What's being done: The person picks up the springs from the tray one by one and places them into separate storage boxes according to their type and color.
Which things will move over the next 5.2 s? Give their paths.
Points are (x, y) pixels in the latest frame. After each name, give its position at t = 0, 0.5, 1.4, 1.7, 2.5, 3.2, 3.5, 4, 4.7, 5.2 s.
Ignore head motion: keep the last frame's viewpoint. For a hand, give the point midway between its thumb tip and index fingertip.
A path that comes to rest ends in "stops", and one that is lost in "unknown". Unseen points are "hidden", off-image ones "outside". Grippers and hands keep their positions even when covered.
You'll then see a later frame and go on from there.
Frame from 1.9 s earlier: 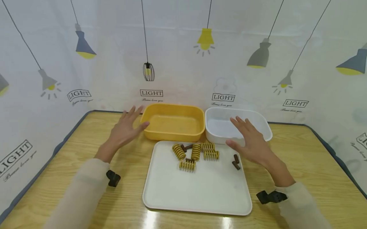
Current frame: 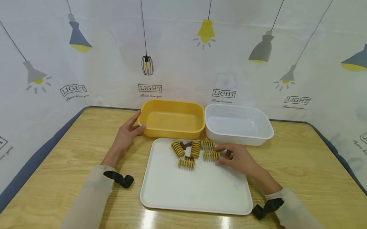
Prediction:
yellow coil spring: (212, 155) (212, 156) (213, 155) (213, 149) (199, 133) (184, 121) (177, 118) (168, 116) (165, 119) (166, 121)
right hand: (213, 155) (212, 155) (213, 154) (214, 149) (200, 135) (186, 123) (179, 120) (170, 117) stops

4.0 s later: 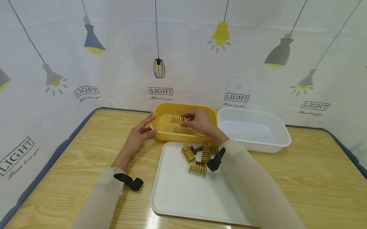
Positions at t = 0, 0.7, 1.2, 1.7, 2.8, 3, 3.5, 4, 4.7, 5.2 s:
right hand: (181, 120) (177, 122) (178, 122) (180, 118) (188, 118) (191, 122) (201, 133) (217, 138) (235, 152) (242, 162)

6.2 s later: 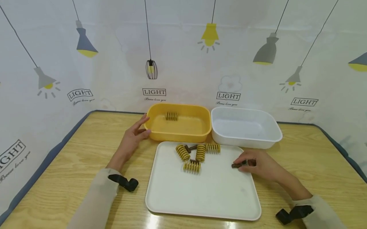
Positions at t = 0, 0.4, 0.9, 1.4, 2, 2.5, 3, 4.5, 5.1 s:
small brown spring: (236, 165) (236, 166) (237, 166) (238, 161) (243, 148) (243, 140) (243, 132) (242, 121) (242, 120)
right hand: (234, 163) (234, 164) (235, 163) (237, 159) (242, 148) (243, 141) (242, 133) (239, 122) (239, 121)

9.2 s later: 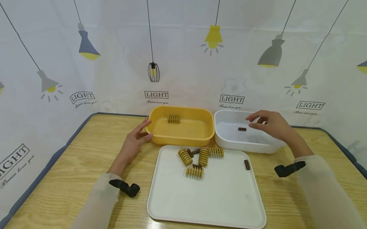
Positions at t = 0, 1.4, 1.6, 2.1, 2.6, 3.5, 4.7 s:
right hand: (244, 123) (246, 161) (245, 161) (243, 161) (239, 161) (238, 162) (239, 165)

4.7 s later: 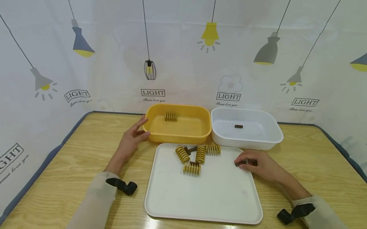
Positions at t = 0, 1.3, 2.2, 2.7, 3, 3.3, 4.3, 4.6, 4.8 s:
small brown spring: (240, 163) (245, 146) (240, 124) (234, 121) (232, 121) (230, 120) (228, 124) stops
right hand: (236, 161) (241, 146) (236, 125) (230, 121) (228, 121) (226, 121) (225, 124) stops

